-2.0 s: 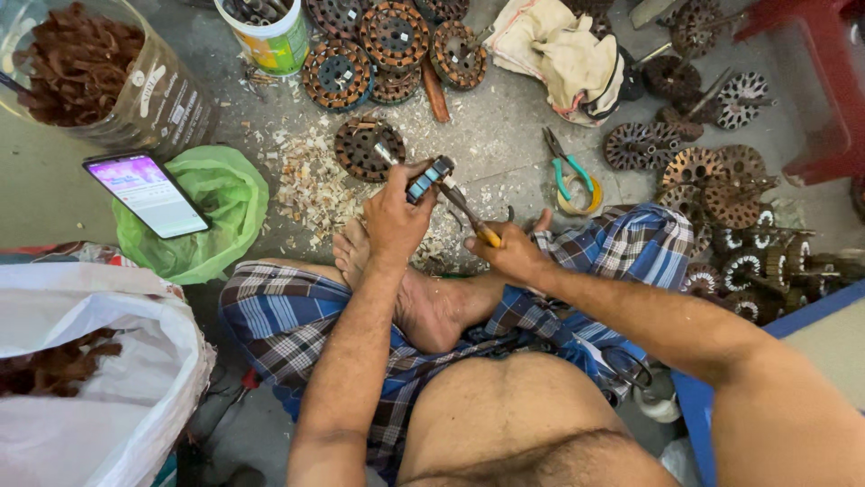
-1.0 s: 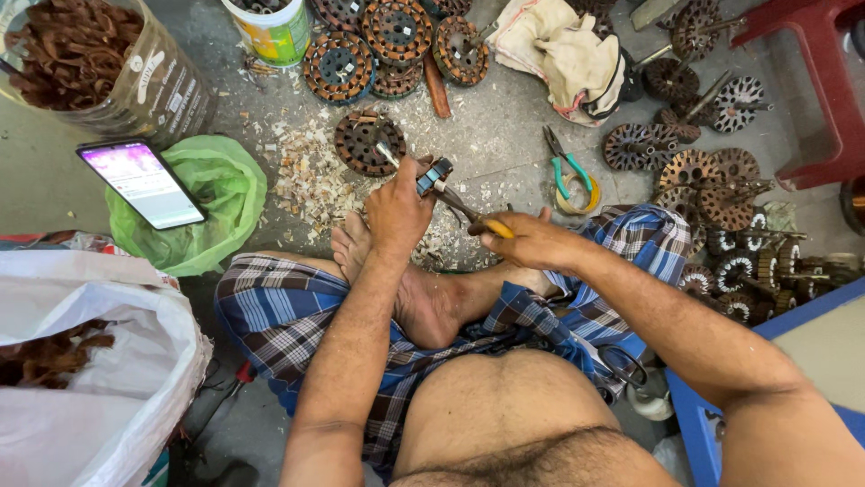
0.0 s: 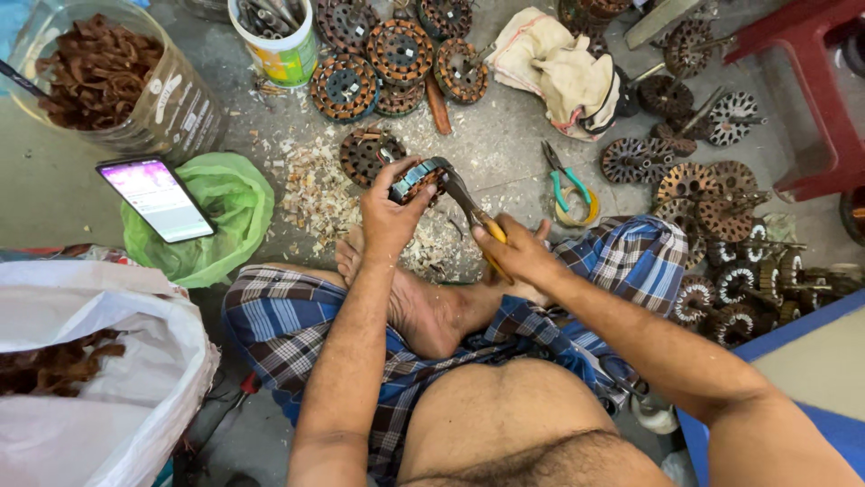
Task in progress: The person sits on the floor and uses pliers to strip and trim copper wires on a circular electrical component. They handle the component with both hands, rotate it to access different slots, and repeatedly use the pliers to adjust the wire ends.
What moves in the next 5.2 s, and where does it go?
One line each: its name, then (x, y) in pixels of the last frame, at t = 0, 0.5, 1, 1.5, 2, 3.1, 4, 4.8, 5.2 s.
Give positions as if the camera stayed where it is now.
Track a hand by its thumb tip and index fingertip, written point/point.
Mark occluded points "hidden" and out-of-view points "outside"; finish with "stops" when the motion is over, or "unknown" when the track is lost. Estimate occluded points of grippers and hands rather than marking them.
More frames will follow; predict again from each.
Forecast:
right hand: (475, 235)/(481, 239) (482, 246)/(468, 241) (490, 238)/(487, 253) (483, 235)/(491, 240) (487, 243)/(470, 246) (485, 236)/(490, 237) (494, 242)/(488, 246) (488, 248)/(470, 254) (489, 244)/(479, 241)

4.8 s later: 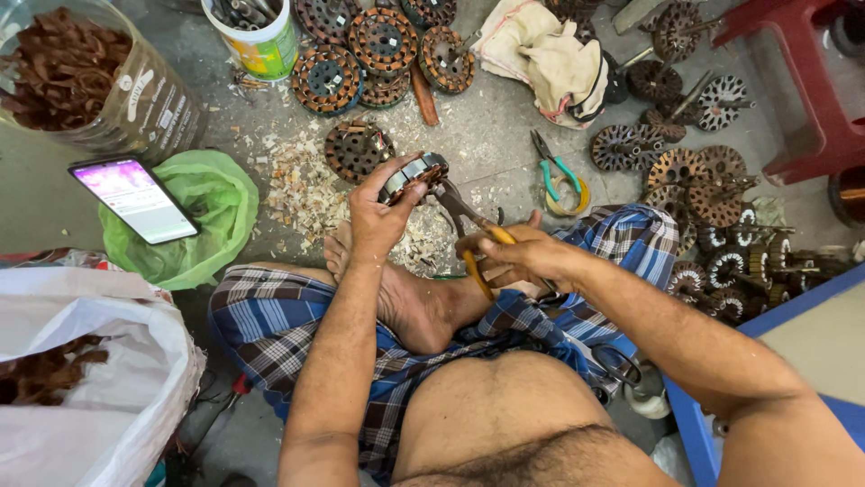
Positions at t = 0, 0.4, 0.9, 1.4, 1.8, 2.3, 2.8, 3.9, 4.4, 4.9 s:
round copper-wound motor stator: (414, 179) (419, 184) (418, 184) (410, 179) (418, 182) (421, 182) (410, 180) (422, 188) (416, 181) (422, 195)
yellow-handled pliers: (472, 231) (480, 227) (477, 223) (467, 227) (468, 223) (476, 225) (474, 223) (491, 219) (472, 237) (489, 239)
left hand: (426, 188)/(412, 156) (432, 193)/(424, 162) (433, 191)/(420, 165) (426, 187)/(412, 159) (427, 191)/(420, 162) (434, 191)/(418, 158) (427, 188)/(413, 158) (434, 195)/(423, 160) (429, 191)/(413, 163) (436, 202)/(426, 172)
right hand: (483, 243)/(465, 249) (484, 239)/(474, 235) (469, 245)/(479, 257) (474, 245)/(463, 246) (471, 243)/(461, 241) (476, 243)/(482, 259) (478, 236)/(482, 241) (478, 246)/(488, 262) (481, 248)/(470, 250) (492, 257)/(490, 240)

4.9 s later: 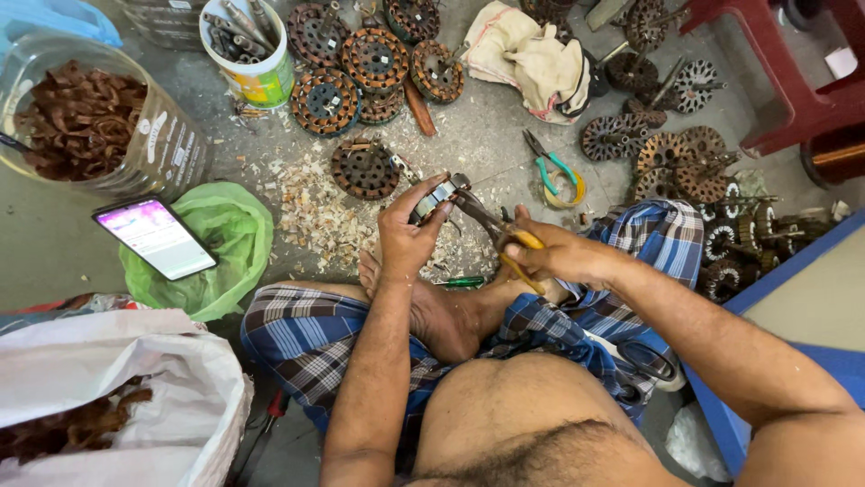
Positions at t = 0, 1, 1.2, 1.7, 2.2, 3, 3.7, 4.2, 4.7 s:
round copper-wound motor stator: (437, 199) (410, 199) (412, 199) (419, 199) (424, 200) (420, 196) stops
yellow-handled pliers: (503, 235) (466, 232) (462, 236) (462, 234) (478, 236) (474, 233) (474, 229) (478, 221) (472, 228)
left hand: (450, 204)/(438, 176) (424, 202)/(404, 180) (424, 205)/(408, 182) (427, 208)/(417, 183) (436, 203)/(422, 177) (430, 204)/(418, 176) stops
right hand: (509, 252)/(502, 236) (478, 249)/(479, 249) (478, 259)/(463, 252) (479, 258)/(484, 235) (484, 256)/(490, 273) (482, 256)/(464, 249) (477, 248)/(484, 268) (477, 240)/(487, 244) (477, 248)/(470, 247)

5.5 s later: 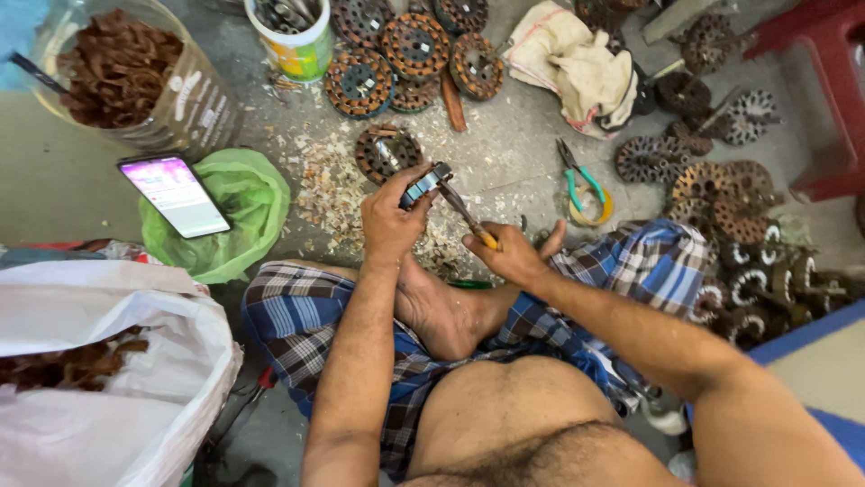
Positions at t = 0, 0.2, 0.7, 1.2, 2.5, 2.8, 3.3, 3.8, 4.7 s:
round copper-wound motor stator: (424, 185) (421, 183) (411, 193) (423, 191) (440, 214) (449, 220) (451, 207) (466, 226) (469, 225)
yellow-handled pliers: (473, 223) (478, 225) (557, 214) stops
teal-handled needle-nose pliers: (576, 176) (576, 176) (576, 176) (576, 176) (507, 210) (509, 221) (503, 238) (510, 262) (517, 278)
left hand: (437, 192)/(426, 166) (432, 190)/(420, 164) (393, 199)/(378, 168) (365, 178)/(399, 138) (385, 172)/(451, 174) (394, 172)/(466, 183) (426, 186)/(447, 163) (431, 197)/(481, 175) (439, 207)/(480, 176)
right hand: (466, 241)/(478, 238) (476, 245)/(475, 217) (464, 241)/(465, 188) (468, 242)/(452, 203) (521, 230)/(525, 210) (522, 237)/(533, 225) (498, 243)/(509, 269) (506, 270)/(525, 289) (505, 259)/(524, 294)

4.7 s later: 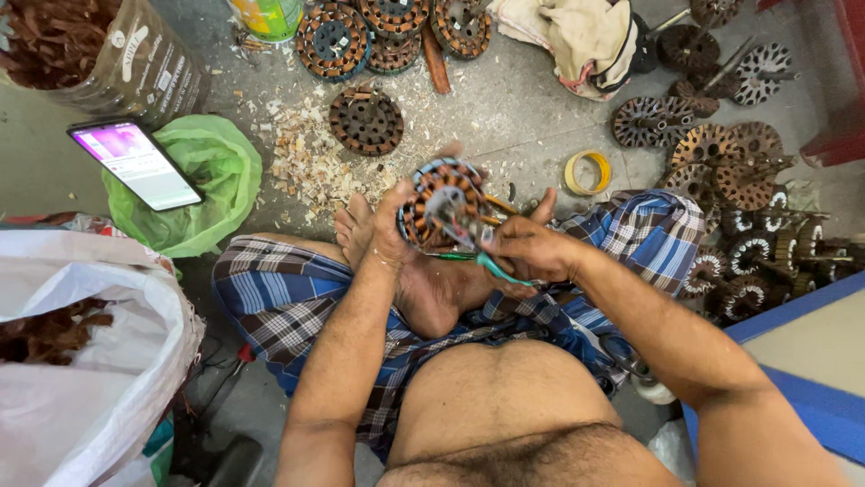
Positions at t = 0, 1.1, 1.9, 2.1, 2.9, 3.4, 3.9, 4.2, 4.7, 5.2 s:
round copper-wound motor stator: (441, 206) (440, 199) (439, 197) (440, 198) (440, 206) (437, 197) (451, 220) (445, 210) (444, 201) (453, 223)
teal-handled needle-nose pliers: (492, 262) (488, 233) (491, 233) (489, 232) (493, 243) (489, 232) (489, 275) (494, 253) (494, 235) (499, 275)
left hand: (404, 186)/(456, 152) (411, 191)/(443, 144) (415, 184)/(436, 143) (416, 186)/(437, 142) (419, 197)/(444, 154) (408, 186)/(429, 145) (418, 203)/(473, 172) (422, 196)/(453, 160) (420, 188)/(444, 149) (427, 205)/(473, 172)
right hand: (483, 241)/(504, 278) (479, 248)/(502, 268) (482, 248)/(503, 261) (480, 246)/(506, 262) (485, 264)/(511, 262) (480, 248)/(511, 255) (486, 260)/(509, 290) (486, 276)/(512, 275) (484, 253)/(510, 261) (485, 271)/(514, 294)

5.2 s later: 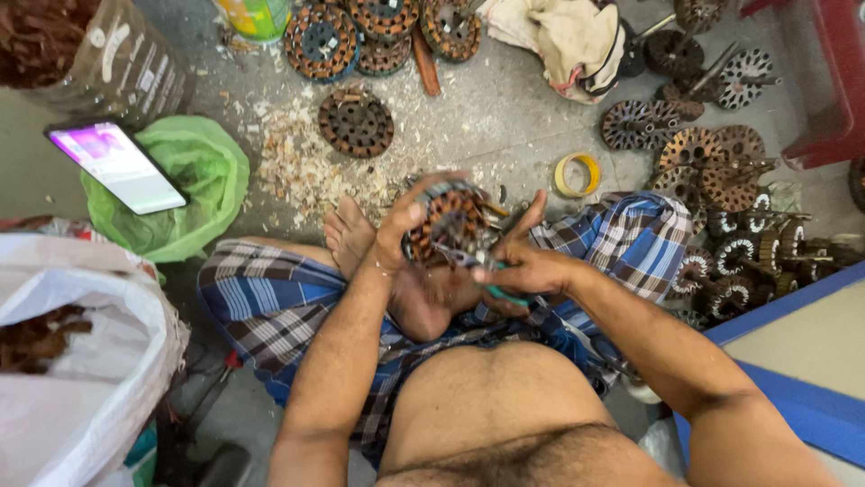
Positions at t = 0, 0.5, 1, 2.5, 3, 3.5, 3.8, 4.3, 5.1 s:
round copper-wound motor stator: (445, 222) (432, 201) (445, 212) (433, 184) (435, 183) (434, 183) (436, 184) (439, 181) (446, 177)
teal-handled needle-nose pliers: (495, 276) (484, 241) (489, 267) (509, 178) (524, 160) (537, 158) stops
left hand: (418, 205)/(464, 170) (405, 187)/(433, 145) (417, 202)/(456, 163) (447, 194)/(450, 183) (452, 193)/(447, 183) (451, 195)/(447, 184) (453, 196)/(449, 186) (459, 192)/(449, 183) (428, 163)/(423, 166)
right hand: (477, 269)/(506, 291) (474, 256)/(504, 262) (466, 264)/(480, 286) (495, 192)/(512, 213) (509, 172)/(529, 167) (457, 171)/(457, 172) (498, 116)/(500, 130) (484, 195)/(490, 181) (501, 200)/(501, 183)

